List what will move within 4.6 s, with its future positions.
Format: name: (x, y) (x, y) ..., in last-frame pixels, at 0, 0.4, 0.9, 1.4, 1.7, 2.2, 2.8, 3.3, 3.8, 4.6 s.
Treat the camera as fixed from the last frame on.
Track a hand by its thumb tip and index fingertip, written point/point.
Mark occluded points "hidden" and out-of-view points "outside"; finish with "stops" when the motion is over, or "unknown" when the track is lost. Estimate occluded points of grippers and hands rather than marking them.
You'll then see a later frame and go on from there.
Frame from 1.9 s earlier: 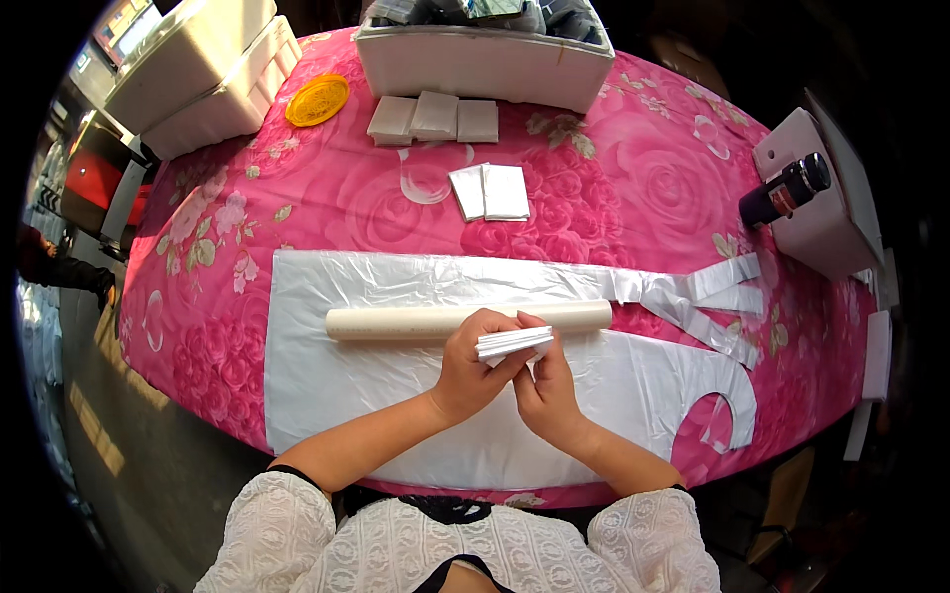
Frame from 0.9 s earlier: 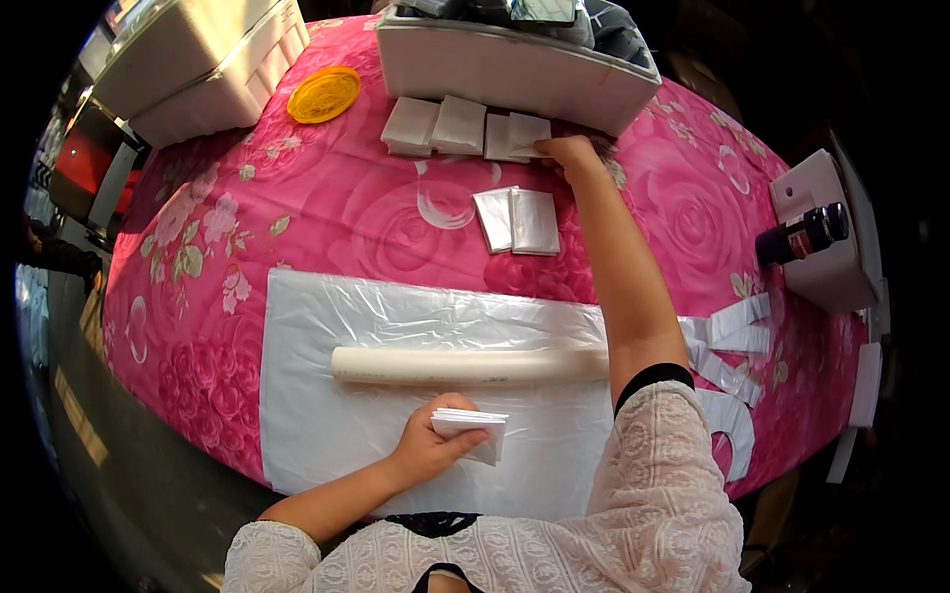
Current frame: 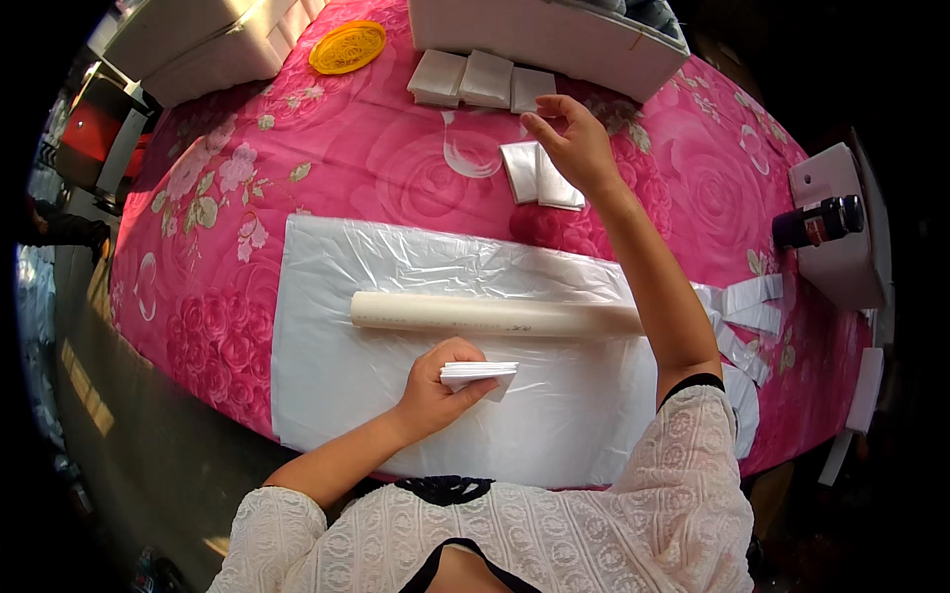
stack of folded white plastic aprons: (481, 375) (479, 399) (551, 305) (539, 87) stops
white plastic pipe: (505, 316) (505, 316) (505, 316) (505, 316) (505, 316) (496, 318) (568, 402) stops
left hand: (495, 386)/(484, 371) (488, 399)/(478, 377) (491, 405)/(467, 346) (496, 415)/(482, 365) (500, 409)/(491, 365) (490, 414)/(500, 393) (320, 485)/(303, 458) (352, 430)/(344, 409) (367, 433)/(353, 412) (356, 469)/(349, 449)
right hand: (530, 121)/(544, 111) (479, 434)/(486, 359) (542, 318)/(544, 300) (544, 101)/(560, 93) (535, 106)/(568, 87) (580, 336)/(581, 291) (558, 448)/(603, 389) (568, 445)/(613, 390) (575, 442)/(613, 388) (557, 446)/(605, 393)

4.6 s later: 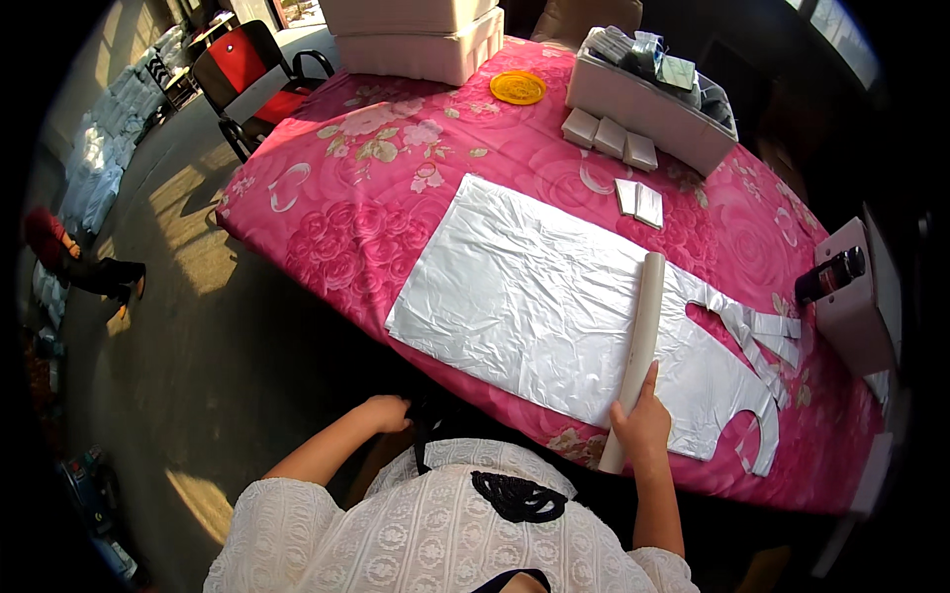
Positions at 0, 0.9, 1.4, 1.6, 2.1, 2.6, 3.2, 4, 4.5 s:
thin white plastic apron: (594, 311) (594, 311) (594, 311) (613, 340) (603, 341) (588, 329) (593, 330) (595, 334) (600, 336)
left hand: (407, 424)/(405, 407) (613, 427)/(636, 375) (622, 424)/(645, 375) (630, 426)/(650, 382) (656, 408)/(659, 389) (557, 359)/(555, 358) (555, 399)/(546, 390) (569, 359)/(571, 362) (583, 389)/(581, 393)
right hand: (617, 407)/(660, 363) (670, 388)/(687, 358) (758, 410)/(768, 402) (761, 409)/(764, 410) (685, 404)/(696, 382) (617, 458)/(638, 463) (572, 438)/(590, 427) (617, 411)/(620, 401) (602, 431)/(603, 423)

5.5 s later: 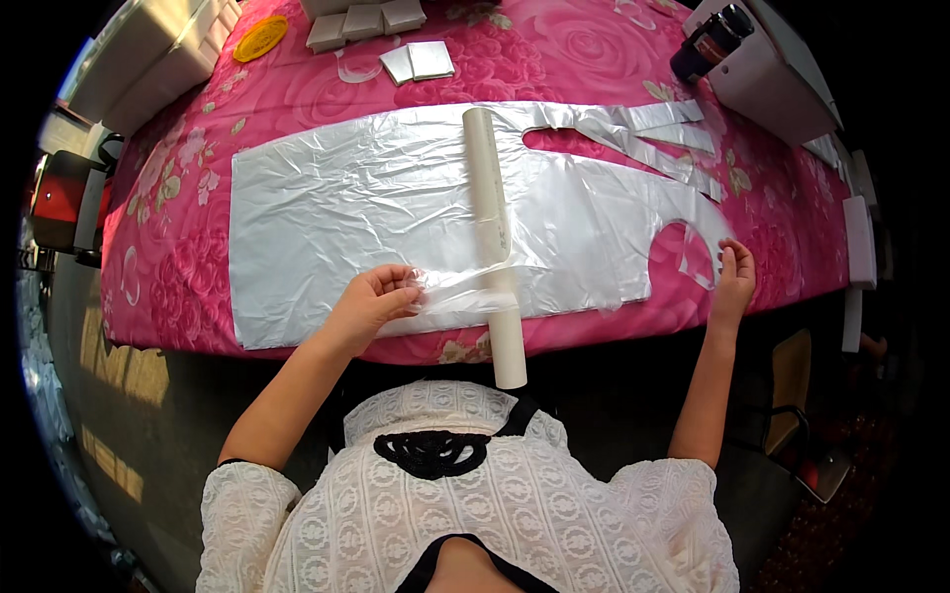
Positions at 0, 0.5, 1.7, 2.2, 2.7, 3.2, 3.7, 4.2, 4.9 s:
white plastic pipe: (494, 239) (498, 241) (513, 228) stops
thin white plastic apron: (453, 225) (441, 232) (444, 221) (440, 222) (438, 227) (438, 193) (386, 220) (404, 226) (398, 226)
left hand: (414, 287)/(417, 274) (267, 273)/(276, 254) (496, 281)/(491, 223) (499, 291)/(491, 227) (504, 294)/(490, 232) (432, 225)/(402, 160) (356, 197)/(350, 179) (339, 222)/(322, 201) (377, 255)/(341, 210)
right hand: (728, 254)/(725, 249) (502, 365)/(518, 356) (530, 294)/(544, 298) (520, 123)/(528, 110) (720, 110)/(706, 100) (445, 65)/(443, 11) (368, 251)/(365, 149) (619, 143)/(630, 107) (563, 141)/(553, 130)

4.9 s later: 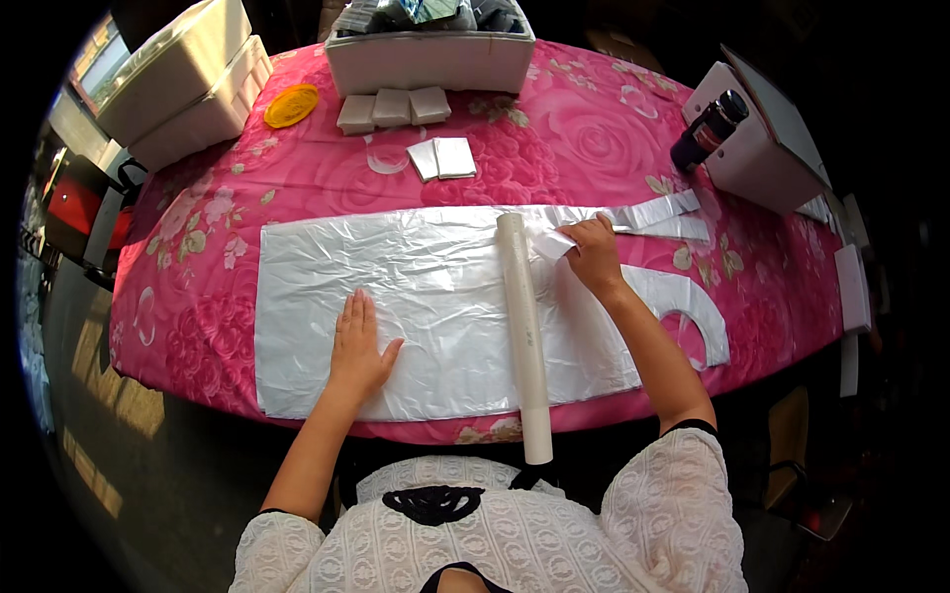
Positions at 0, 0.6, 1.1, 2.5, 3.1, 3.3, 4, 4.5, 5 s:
white plastic pipe: (524, 331) (524, 331) (517, 332) (312, 346) (292, 308) (293, 334) (397, 282) (395, 296) (411, 302)
thin white plastic apron: (416, 314) (416, 316) (408, 314) (325, 305) (322, 254) (339, 259) (409, 224) (412, 242) (420, 258)
left hand: (396, 342)/(365, 297) (360, 353)/(319, 313) (304, 350)/(271, 324) (314, 455)/(329, 442) (332, 470)/(352, 449) (295, 490)/(347, 491) (430, 420)/(417, 396) (428, 411)/(415, 386) (429, 419)/(431, 406)
right hand: (570, 241)/(562, 231) (575, 310)/(582, 267) (517, 367)/(503, 324) (326, 381)/(307, 353) (274, 338)/(287, 285) (274, 336)/(265, 290) (375, 294)/(394, 263) (407, 354)/(423, 348) (418, 374)/(423, 355)

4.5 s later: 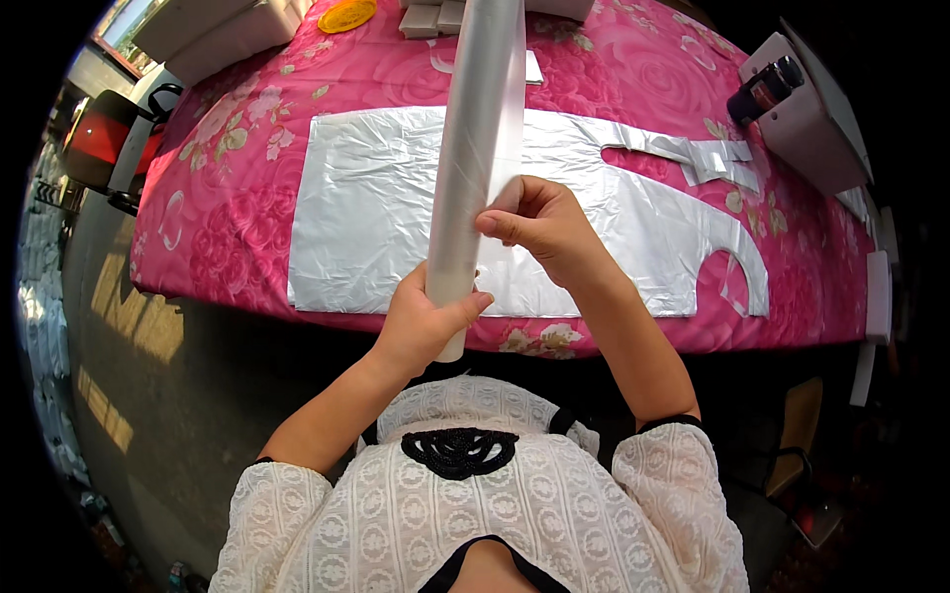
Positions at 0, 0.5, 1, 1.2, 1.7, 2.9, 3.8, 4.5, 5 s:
white plastic pipe: (468, 163) (479, 180) (485, 203) (465, 232) (450, 290) (447, 299) (514, 239) (518, 244) (641, 183)
thin white plastic apron: (478, 130) (483, 151) (494, 167) (479, 198) (477, 250) (501, 234) (513, 203) (515, 205) (516, 212)
left hand: (486, 296)/(470, 274) (485, 308)/(484, 298) (438, 243)/(486, 271) (452, 286)/(452, 304) (430, 340)/(430, 346) (401, 370)/(408, 360) (503, 315)/(516, 272) (504, 365)/(527, 308) (514, 260)/(500, 204)
right hand: (479, 219)/(494, 220) (480, 254)/(484, 240) (451, 285)/(460, 262) (464, 262)/(487, 220) (473, 243)/(489, 229) (568, 155)/(566, 164) (546, 120)/(545, 125) (532, 267)/(529, 227) (645, 211)/(657, 188)

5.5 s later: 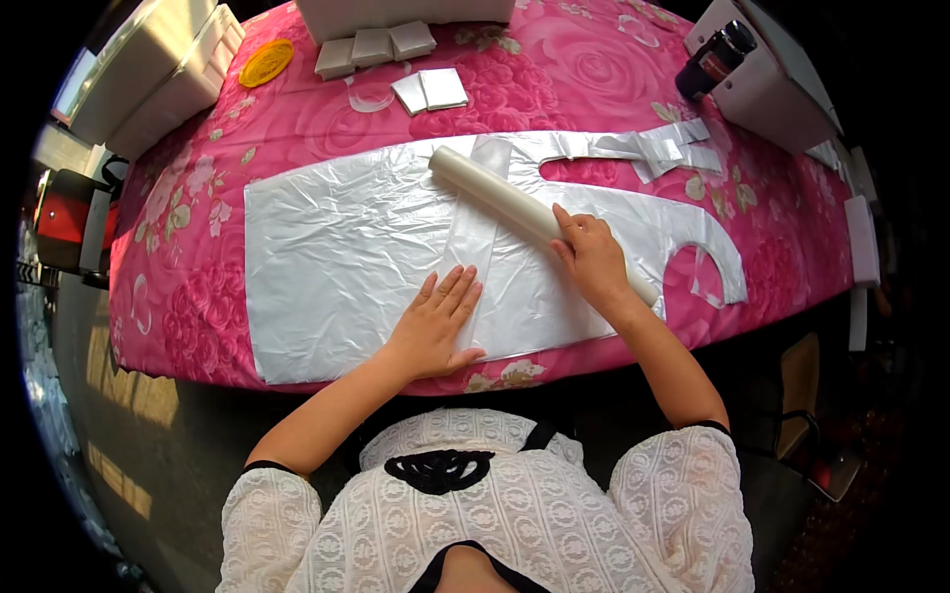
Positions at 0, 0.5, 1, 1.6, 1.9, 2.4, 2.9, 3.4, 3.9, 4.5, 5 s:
white plastic pipe: (548, 225) (464, 311) (456, 165) stops
thin white plastic apron: (471, 245) (460, 255) (460, 266) (458, 288) (460, 299) (455, 251) (455, 253) (464, 321) (451, 278) (465, 284) (403, 324)
left hand: (480, 351)/(476, 284) (479, 382)/(495, 339) (478, 399)/(503, 371) (447, 368)/(465, 343) (445, 327)/(447, 292) (475, 327)/(457, 270) (444, 302)/(448, 289) (445, 361)/(456, 330) (443, 298)/(410, 259) (495, 329)/(449, 252) (393, 395)/(405, 396)
right hand: (557, 242)/(559, 207) (485, 319)/(461, 294) (480, 171)/(462, 134) (490, 339)/(462, 310) (485, 305)/(475, 294) (470, 270)/(483, 273) (486, 265)/(461, 244) (491, 324)/(476, 317) (471, 275)/(483, 288) (486, 292)/(496, 280) (375, 354)/(366, 307)

